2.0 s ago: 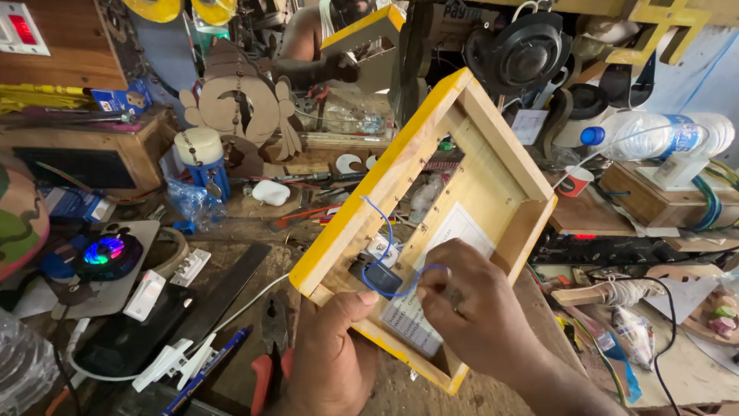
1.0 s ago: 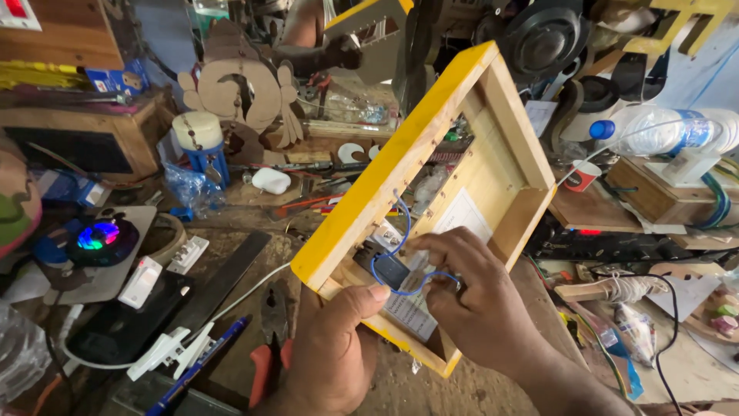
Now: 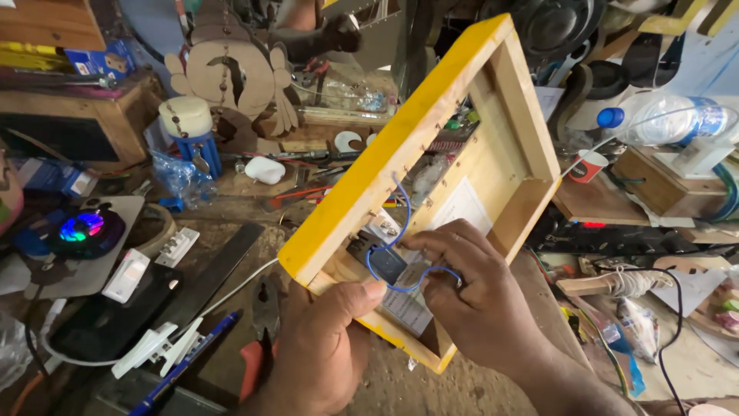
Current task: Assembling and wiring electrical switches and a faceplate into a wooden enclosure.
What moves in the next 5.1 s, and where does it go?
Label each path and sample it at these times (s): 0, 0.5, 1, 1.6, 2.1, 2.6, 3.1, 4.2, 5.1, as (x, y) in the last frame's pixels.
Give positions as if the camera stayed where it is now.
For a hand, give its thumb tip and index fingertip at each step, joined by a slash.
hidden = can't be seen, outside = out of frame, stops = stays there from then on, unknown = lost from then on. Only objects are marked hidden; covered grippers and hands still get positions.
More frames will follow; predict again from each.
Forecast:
wooden switch box with yellow sides and white faceplate: (427, 194) (426, 201) (303, 159) (310, 164) (368, 189) (485, 282) stops
left hand: (364, 289)/(362, 232) (370, 288)/(375, 236) (251, 220)/(247, 198) (260, 224)/(262, 197) (305, 242)/(313, 204) (417, 330)/(428, 274) (440, 342)/(448, 282) (434, 338)/(442, 274) (427, 332)/(441, 277)
right hand: (434, 283)/(410, 245) (433, 292)/(410, 279) (440, 302)/(428, 294) (419, 323)/(411, 309) (506, 224)/(504, 218) (448, 274)/(453, 271) (450, 272)/(445, 256) (457, 272)/(456, 258) (469, 271)/(456, 255)

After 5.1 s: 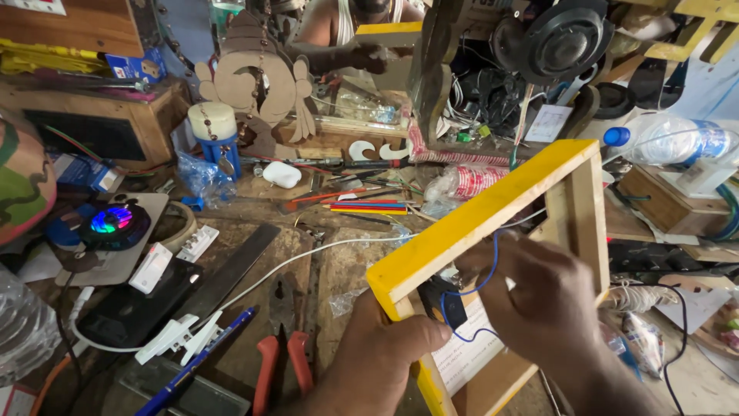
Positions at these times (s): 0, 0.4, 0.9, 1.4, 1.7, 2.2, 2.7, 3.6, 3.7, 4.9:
left hand: (439, 332)/(452, 281) (445, 334)/(455, 285) (441, 334)/(451, 286) (439, 331)/(450, 285) (437, 331)/(449, 284) (439, 332)/(453, 286) (438, 330)/(449, 287) (442, 332)/(455, 289) (439, 330)/(449, 300) (442, 338)/(450, 288)
right hand: (479, 276)/(467, 261) (489, 273)/(467, 261) (477, 291)/(450, 265) (477, 279)/(461, 259) (489, 271)/(468, 258) (487, 266)/(471, 257) (479, 268)/(470, 258) (482, 270)/(469, 259) (475, 266)/(466, 258) (467, 271)/(462, 258)

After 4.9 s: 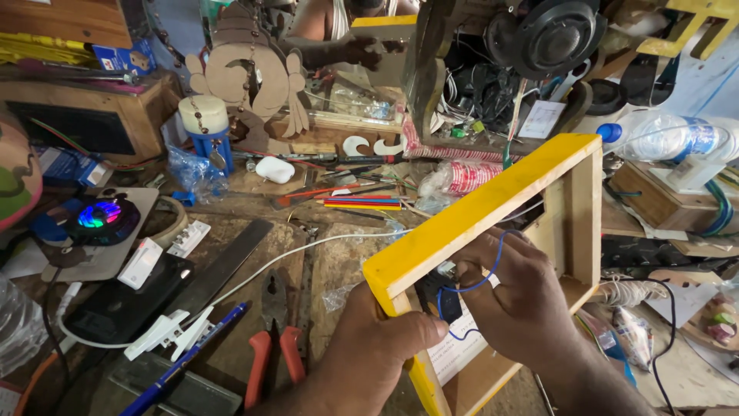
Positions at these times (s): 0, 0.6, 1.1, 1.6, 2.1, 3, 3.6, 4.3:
wooden switch box with yellow sides and white faceplate: (487, 275) (491, 275) (489, 275) (492, 274) (490, 275) (490, 274) (491, 275) (296, 155)
left hand: (436, 330)/(445, 281) (437, 333)/(449, 274) (433, 333)/(446, 269) (437, 335)/(448, 277) (437, 335)/(451, 273) (433, 333)/(434, 283) (429, 334)/(441, 291) (225, 201)/(231, 154)
right hand: (461, 264)/(457, 251) (465, 269)/(459, 254) (464, 267)/(461, 250) (469, 266)/(465, 262) (465, 266)/(456, 253) (466, 267)/(458, 255) (464, 269)/(454, 255) (455, 275)/(446, 265)

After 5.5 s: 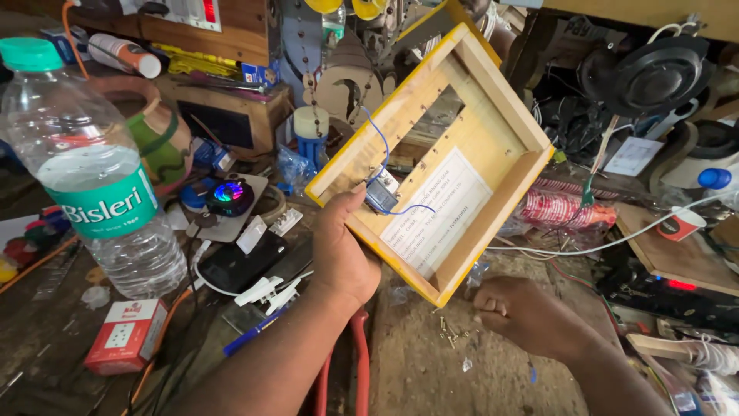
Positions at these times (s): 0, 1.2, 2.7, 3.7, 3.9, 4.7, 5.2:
wooden switch box with yellow sides and white faceplate: (436, 168) (530, 224) (548, 263) (524, 236) (519, 242) (504, 255) (512, 261)
white rocker switch: (257, 290) (257, 290) (257, 290) (263, 295) (298, 266) (497, 296) (475, 293)
left hand: (354, 192)/(368, 173) (447, 254)/(452, 220) (484, 371)/(526, 314) (247, 315)/(260, 289) (306, 292)/(307, 250) (501, 307)/(538, 295) (478, 314)/(515, 289)
right hand: (484, 316)/(479, 304) (491, 287)/(493, 258) (611, 231)/(597, 204) (646, 249)/(595, 215) (651, 251)/(600, 216) (648, 257)/(589, 212) (652, 260)/(592, 211)

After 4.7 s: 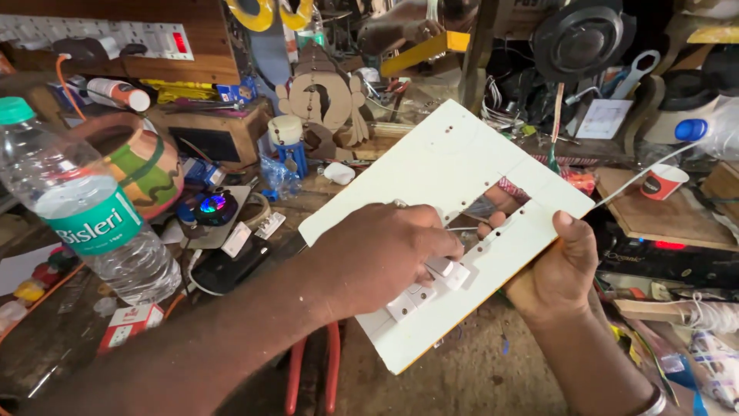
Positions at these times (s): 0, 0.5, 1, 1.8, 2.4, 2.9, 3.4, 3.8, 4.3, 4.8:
wooden switch box with yellow sides and white faceplate: (445, 231) (448, 235) (442, 234) (485, 204) (382, 159) (364, 167) (371, 182) (390, 197) (400, 205) (399, 208)
white rocker switch: (446, 270) (429, 269) (434, 286) (471, 227) (373, 198) (371, 198) (382, 208) (403, 222) (414, 232) (413, 233)
small brass screw: hidden hidden hidden hidden hidden hidden (473, 242) (430, 261) (420, 252) (419, 254)
left hand: (423, 276)/(455, 262) (406, 284)/(440, 259) (421, 298)/(440, 274) (378, 240)/(386, 242) (277, 186)/(305, 173) (268, 184)/(290, 173) (287, 186)/(305, 180) (308, 196)/(328, 200) (323, 198)/(342, 208) (322, 200)/(343, 209)
right hand: (564, 217)/(521, 182) (563, 219)/(521, 180) (562, 220)/(517, 180) (618, 203)/(576, 180) (486, 233)/(475, 237) (447, 299)/(435, 282) (477, 251)/(466, 243) (442, 258)/(439, 248) (431, 257)/(430, 246) (428, 259)/(427, 248)

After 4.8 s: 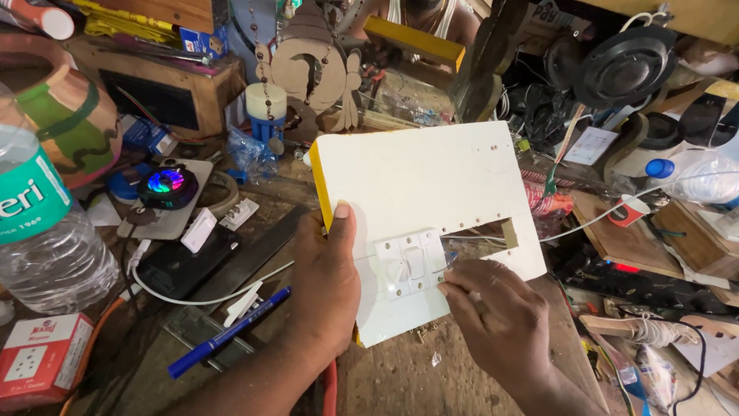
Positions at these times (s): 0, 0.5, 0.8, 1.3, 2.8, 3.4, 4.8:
wooden switch box with yellow sides and white faceplate: (428, 226) (419, 218) (382, 189) (385, 194) (458, 255) (457, 255) (438, 247)
white rocker switch: (433, 253) (427, 243) (398, 214) (403, 219) (465, 293) (463, 293) (449, 287)
small brass screw: (441, 280) (437, 267) (408, 235) (412, 241) hidden hidden hidden
small brass screw: hidden hidden hidden hidden (471, 272) (461, 266) (450, 259)
left hand: (339, 208)/(352, 216) (329, 203)/(341, 213) (290, 181)/(310, 174) (296, 183)/(314, 188) (372, 232)/(380, 235) (371, 232)/(382, 238) (363, 226)/(372, 231)
right hand: (451, 287)/(452, 274) (452, 291)/(440, 272) (456, 295)/(450, 284) (422, 319)/(411, 305) (484, 280)/(487, 268) (474, 282)/(467, 265) (470, 289)/(451, 259)

